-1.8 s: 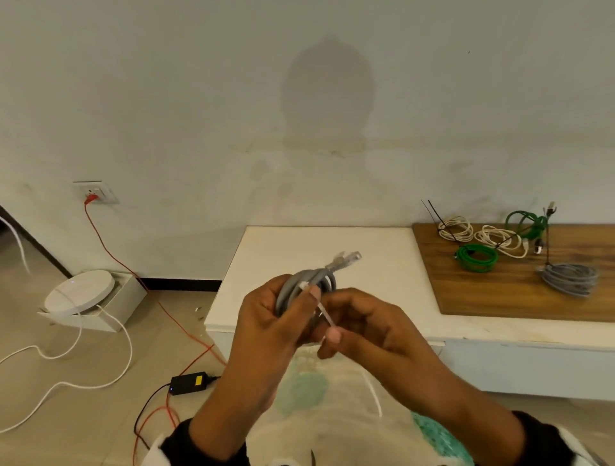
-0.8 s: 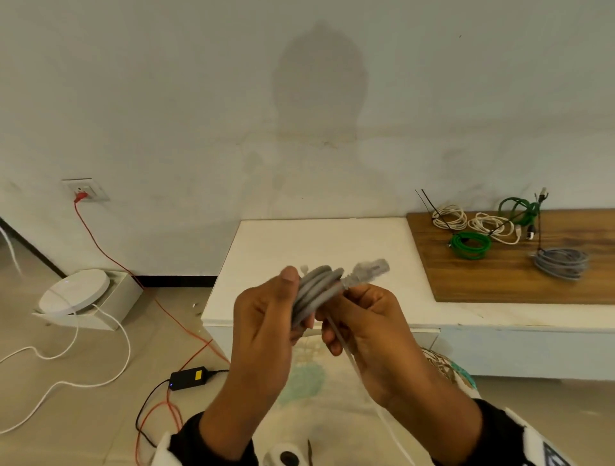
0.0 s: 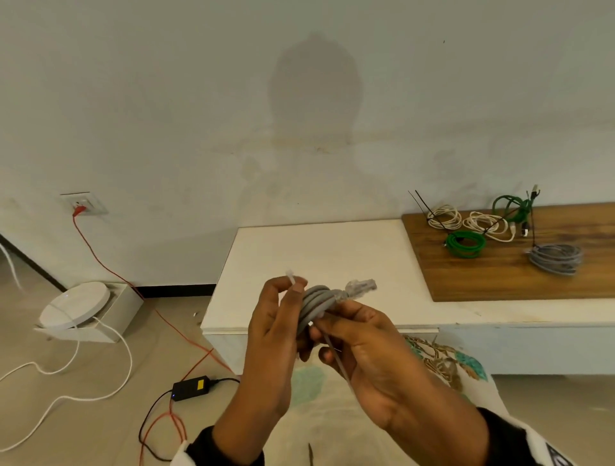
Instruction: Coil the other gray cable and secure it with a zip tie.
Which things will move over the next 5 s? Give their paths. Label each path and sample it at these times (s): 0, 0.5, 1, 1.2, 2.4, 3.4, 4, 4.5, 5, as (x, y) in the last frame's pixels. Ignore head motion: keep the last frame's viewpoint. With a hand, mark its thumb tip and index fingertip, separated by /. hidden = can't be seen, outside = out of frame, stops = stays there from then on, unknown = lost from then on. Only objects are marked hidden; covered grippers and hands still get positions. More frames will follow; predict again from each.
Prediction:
gray ethernet cable: (319, 303) (293, 289) (310, 303) (320, 313) (340, 326) (354, 349) (378, 375) (371, 394) (342, 347)
white zip tie: (338, 363) (361, 343) (386, 308) (390, 306) (421, 435) (328, 324) (362, 318) (368, 294) (340, 296)
left hand: (297, 286)/(316, 288) (272, 262)/(295, 266) (289, 268)/(322, 281) (302, 271)/(336, 292) (331, 275)/(364, 302) (344, 283)/(374, 305) (356, 314)/(376, 336) (364, 311)/(378, 345) (351, 304)/(336, 328)
right hand: (310, 316)/(299, 310) (355, 328)/(339, 331) (438, 235)/(425, 192) (415, 192)/(434, 151) (341, 265)/(348, 257) (348, 287)/(325, 275) (376, 267)/(365, 270) (402, 257)/(389, 256) (344, 299)/(328, 284)

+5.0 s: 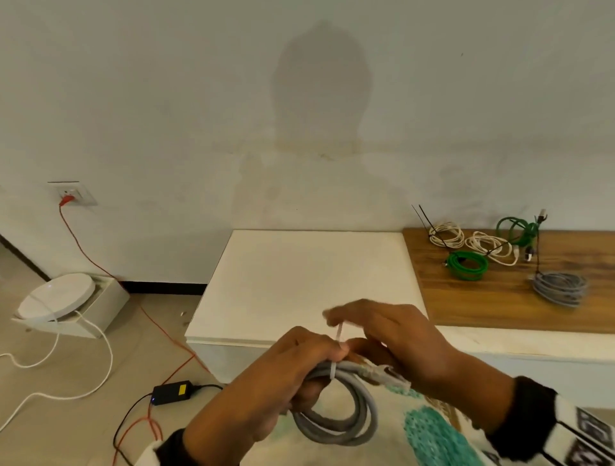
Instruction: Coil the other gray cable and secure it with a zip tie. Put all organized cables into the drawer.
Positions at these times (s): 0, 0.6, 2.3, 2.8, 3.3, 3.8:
gray ethernet cable: (336, 404) (342, 271) (407, 379) (412, 369) (429, 400) (445, 416)
white zip tie: (337, 338) (330, 264) (399, 341) (408, 339) (415, 358) (411, 370)
white drawer: (255, 360) (255, 360) (308, 359) (313, 361) (309, 371) (312, 388)
left hand: (349, 348)/(332, 381) (336, 241)/(344, 260) (222, 344)/(209, 347) (202, 343)/(187, 340) (196, 370)/(177, 364) (190, 403)/(162, 395)
right hand: (342, 340)/(325, 319) (331, 254)/(331, 250) (412, 381)/(406, 376) (417, 361)/(415, 359) (434, 397)/(429, 391) (443, 405)/(435, 409)

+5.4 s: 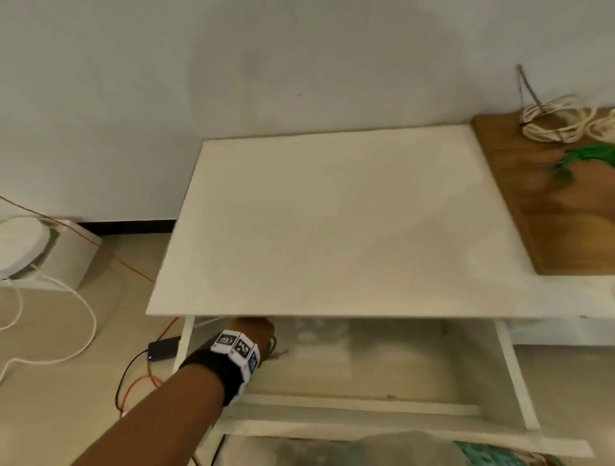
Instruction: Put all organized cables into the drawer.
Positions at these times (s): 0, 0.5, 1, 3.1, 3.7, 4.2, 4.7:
tightly coiled green cable: hidden hidden (441, 226) hidden (287, 344) stops
small coiled white cable: (556, 120) (556, 120) (556, 120) (474, 192) (389, 327) (378, 358) (337, 343)
loosely coiled white cable: (603, 128) (603, 128) (603, 128) (603, 128) (603, 128) (603, 128) outside

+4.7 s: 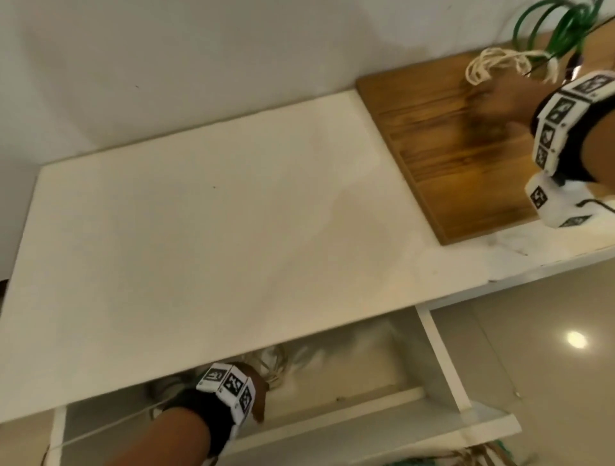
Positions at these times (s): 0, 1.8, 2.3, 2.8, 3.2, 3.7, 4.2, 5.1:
loosely coiled white cable: (509, 67) hidden hidden hidden hidden hidden hidden (333, 338)
loosely coiled green cable: (557, 27) (557, 27) (531, 44) (417, 188) (387, 417) (348, 387) (327, 362) (315, 380)
gray cable coil with black tie: outside outside outside outside outside outside outside (385, 371)

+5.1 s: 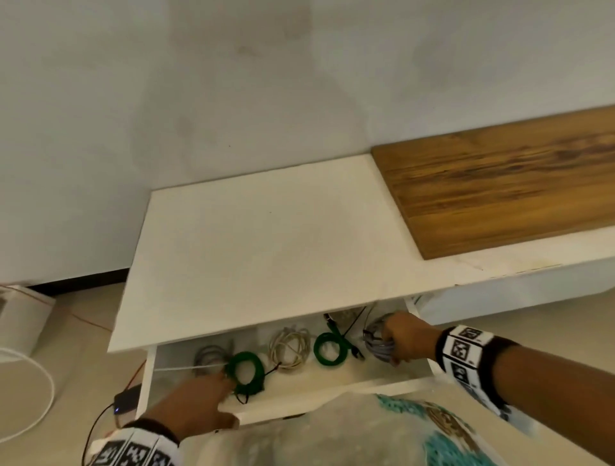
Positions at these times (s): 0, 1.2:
white drawer: (288, 370) (275, 342)
left hand: (245, 416)/(245, 376) (230, 383)/(224, 322)
right hand: (394, 364)/(404, 356) (378, 348)/(360, 295)

